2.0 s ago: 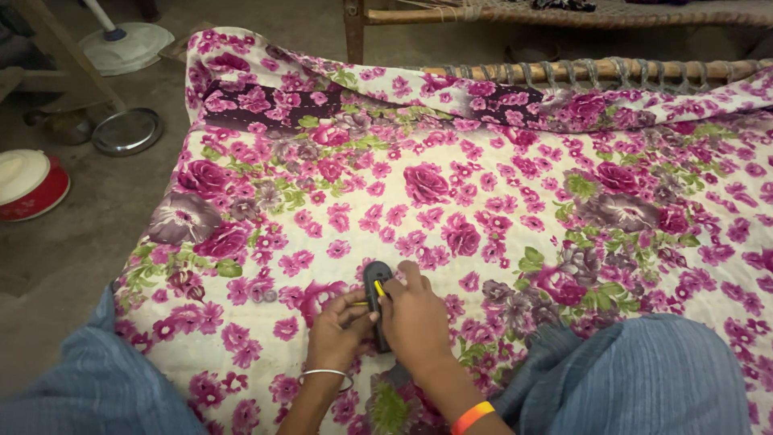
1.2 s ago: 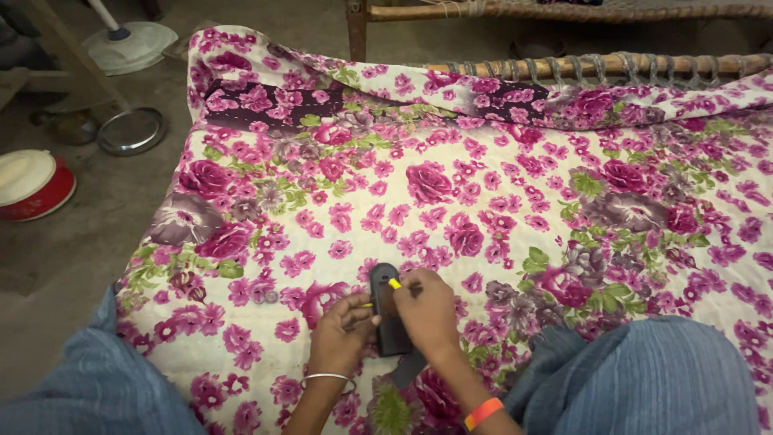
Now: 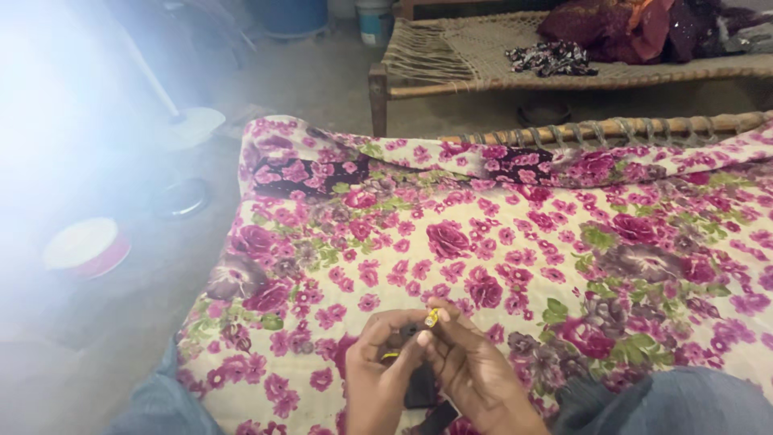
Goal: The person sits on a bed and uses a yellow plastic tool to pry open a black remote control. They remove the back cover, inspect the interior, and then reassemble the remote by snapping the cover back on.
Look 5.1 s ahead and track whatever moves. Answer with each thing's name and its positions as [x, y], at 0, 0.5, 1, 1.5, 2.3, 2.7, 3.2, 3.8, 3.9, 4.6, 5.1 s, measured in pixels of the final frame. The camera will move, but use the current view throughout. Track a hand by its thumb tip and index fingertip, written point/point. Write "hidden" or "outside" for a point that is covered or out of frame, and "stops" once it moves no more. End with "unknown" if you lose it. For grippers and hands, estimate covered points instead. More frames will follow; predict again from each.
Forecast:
black remote control: [419, 377] [419, 377] [419, 377] [419, 377] [419, 377] [419, 377] [419, 377] [419, 377] [419, 377] [442, 345] [459, 346]
yellow battery: [432, 318] [432, 317] [420, 270] [427, 310] [421, 322] [434, 359] [440, 361] [424, 354] [409, 349] [392, 371] [414, 371]
yellow battery: [390, 355] [390, 355] [390, 355] [390, 355] hidden hidden hidden hidden hidden [395, 366] [416, 368]
left hand: [423, 337]/[422, 320] [421, 326]/[424, 320] [404, 273]/[407, 266] [412, 318]/[415, 307] [413, 335]/[414, 318] [424, 367]/[427, 352] [433, 370]/[435, 357] [412, 366]/[414, 356] [396, 361]/[399, 352] [386, 381]/[390, 358] [412, 380]/[414, 363]
right hand: [449, 319]/[436, 307] [443, 309]/[434, 295] [438, 267]/[432, 253] [442, 303]/[432, 290] [440, 312]/[430, 299] [454, 351]/[446, 348] [454, 354]/[448, 345] [462, 357]/[455, 336] [462, 354]/[459, 324] [453, 380]/[453, 326] [459, 408]/[455, 401]

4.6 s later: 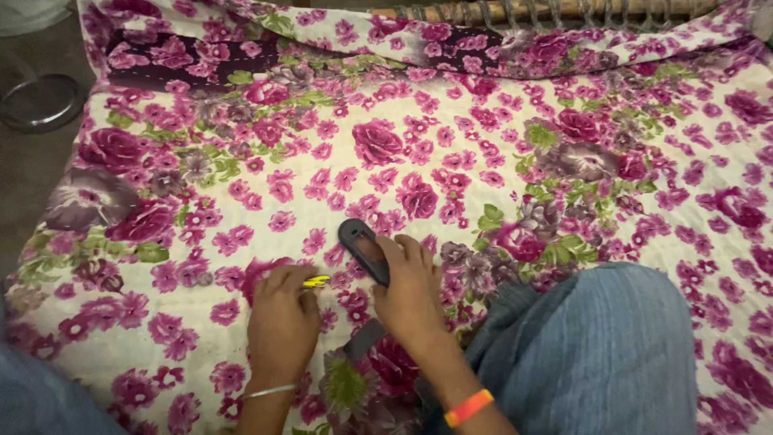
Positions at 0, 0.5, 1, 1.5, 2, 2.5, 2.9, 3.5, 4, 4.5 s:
black remote control: [370, 255] [388, 255] [404, 242] [398, 254] [400, 257] [389, 237] [419, 234] [427, 230] [424, 213] [424, 211]
yellow battery: [315, 284] [346, 280] [367, 274] [363, 272] [361, 267] [338, 248] [310, 200] [356, 199] [350, 202] [341, 201]
yellow battery: [319, 279] [351, 276] [368, 271] [362, 270] [359, 265] [336, 257] [308, 207] [331, 203] [347, 200] [338, 200]
black battery cover: [364, 340] [370, 319] [404, 258] [408, 244] [423, 232] [432, 224] [439, 218] [439, 212] stops
left hand: [309, 294]/[313, 271] [336, 292]/[339, 275] [346, 293]/[348, 277] [344, 297]/[341, 280] [347, 293]/[340, 280] [330, 264]/[324, 266] [310, 216]/[311, 224] [363, 214]/[354, 213] [360, 210]/[351, 205] [351, 207]/[342, 211]
right hand: [380, 290]/[381, 236] [384, 315]/[380, 309] [400, 273]/[403, 259] [403, 259]/[412, 249] [418, 247]/[417, 242] [383, 260]/[407, 202] [411, 233]/[416, 225] [408, 232]/[421, 222] [406, 215]/[428, 214] [407, 214]/[437, 211]

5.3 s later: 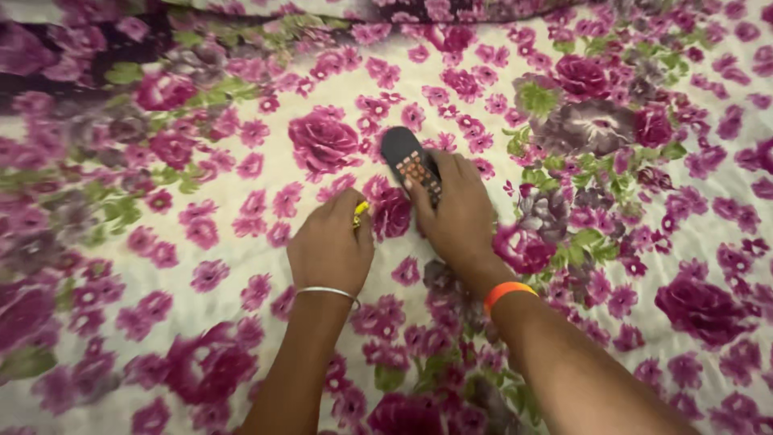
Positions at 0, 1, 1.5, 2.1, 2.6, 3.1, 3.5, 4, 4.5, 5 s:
black remote control: [414, 172] [431, 208] [434, 225] [443, 226] [451, 228] [438, 225] [432, 223] [438, 224] stops
yellow battery: [360, 210] [406, 243] [410, 246] [402, 251] [395, 254] [395, 254] [395, 254] [402, 260] stops
yellow battery: [356, 220] [406, 249] [410, 253] [400, 256] [392, 259] [392, 259] [392, 259] [400, 265] stops
left hand: [366, 216]/[360, 205] [408, 249]/[404, 217] [415, 263]/[406, 223] [411, 295]/[405, 231] [385, 323]/[365, 261] [397, 373]/[383, 297] [432, 304]/[422, 260] [406, 269]/[413, 251] [404, 273]/[405, 251] [403, 267]/[400, 252]
right hand: [413, 182]/[431, 154] [428, 252]/[445, 175] [473, 249]/[439, 192] [508, 279]/[468, 213] [495, 261]/[457, 192] [481, 254]/[437, 197] [481, 266]/[439, 196] [480, 281]/[442, 194] [480, 284]/[448, 196] [478, 286]/[448, 199]

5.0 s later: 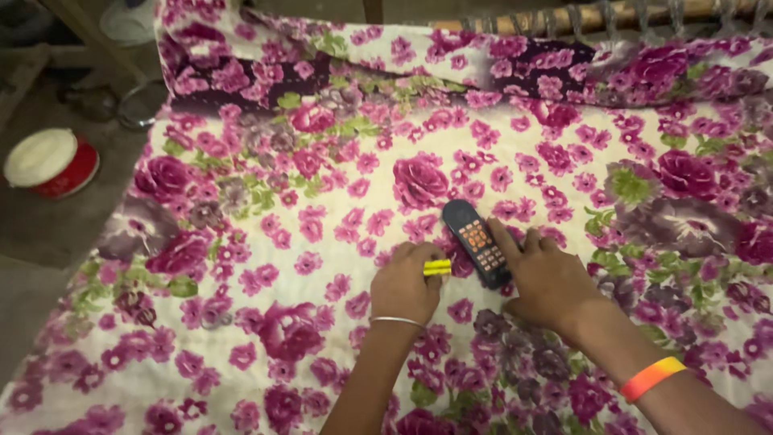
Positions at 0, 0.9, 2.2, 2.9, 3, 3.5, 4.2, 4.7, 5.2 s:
black remote control: [477, 244] [469, 236] [469, 236] [461, 235] [461, 235] [464, 234] [427, 239] [426, 231] [420, 224]
yellow battery: [437, 265] [412, 265] stops
left hand: [437, 272]/[436, 258] [422, 274]/[424, 251] [394, 248]/[401, 239] [200, 270]/[174, 235] [204, 265]/[184, 236] [241, 284]/[247, 259] [411, 240]/[415, 228] [404, 264]/[405, 240] [393, 253]/[389, 245]
right hand: [509, 309]/[497, 216] [507, 313]/[503, 217] [501, 297]/[513, 212] [483, 290]/[477, 234] [482, 289]/[477, 236] [479, 287]/[476, 233] [455, 290]/[433, 233] [451, 277]/[437, 229] [443, 262]/[439, 207]

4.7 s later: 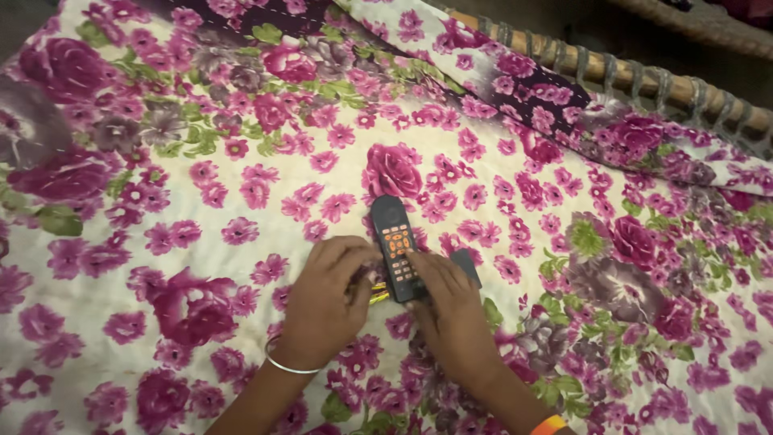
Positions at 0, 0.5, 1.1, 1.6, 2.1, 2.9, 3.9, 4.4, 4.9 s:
black remote control: [397, 249] [393, 239] [410, 254] [397, 255] [422, 305] [421, 314] [385, 264] [366, 260] [365, 267]
left hand: [367, 280]/[376, 255] [357, 265]/[355, 255] [363, 264]/[354, 230] [387, 276]/[399, 249] [402, 292]/[410, 275] [412, 312]/[419, 278] [377, 271]/[362, 232] [356, 264]/[338, 230] [348, 258]/[341, 236]
right hand: [412, 304]/[412, 250] [407, 287]/[419, 227] [454, 277]/[436, 264] [419, 293]/[418, 273] [445, 298]/[454, 278] [438, 275]/[436, 259] [386, 236]/[378, 212] [370, 249]/[360, 216] [367, 247]/[361, 215]

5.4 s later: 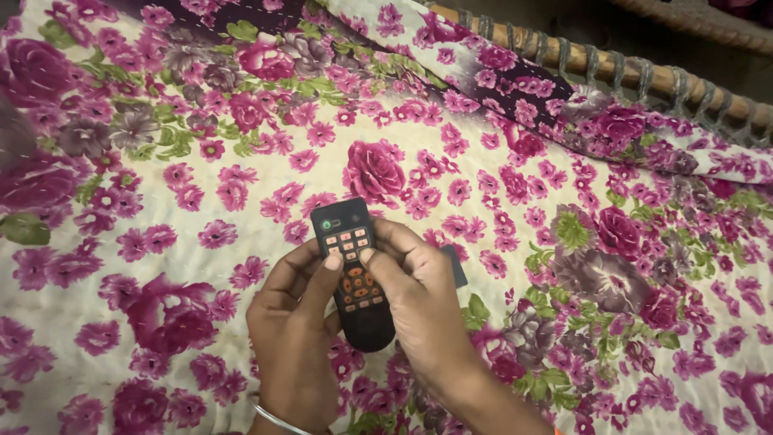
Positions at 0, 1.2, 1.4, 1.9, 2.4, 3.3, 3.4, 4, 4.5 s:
black remote control: [354, 274] [388, 310] [387, 304] [387, 309] [395, 312] [397, 315] [398, 311] [338, 318] [315, 314]
left hand: [332, 261]/[329, 244] [376, 277]/[376, 270] [378, 268]/[377, 263] [391, 277]/[383, 267] [388, 284]/[387, 272] [391, 299]/[389, 276] [391, 295]/[392, 268] [365, 272]/[349, 241] [283, 229]/[322, 236]
right hand: [367, 250]/[347, 227] [407, 279]/[391, 262] [407, 275]/[390, 262] [404, 274]/[391, 263] [401, 282]/[394, 267] [414, 284]/[399, 272] [414, 281]/[399, 269] [413, 267]/[373, 259] [379, 312]/[361, 296]

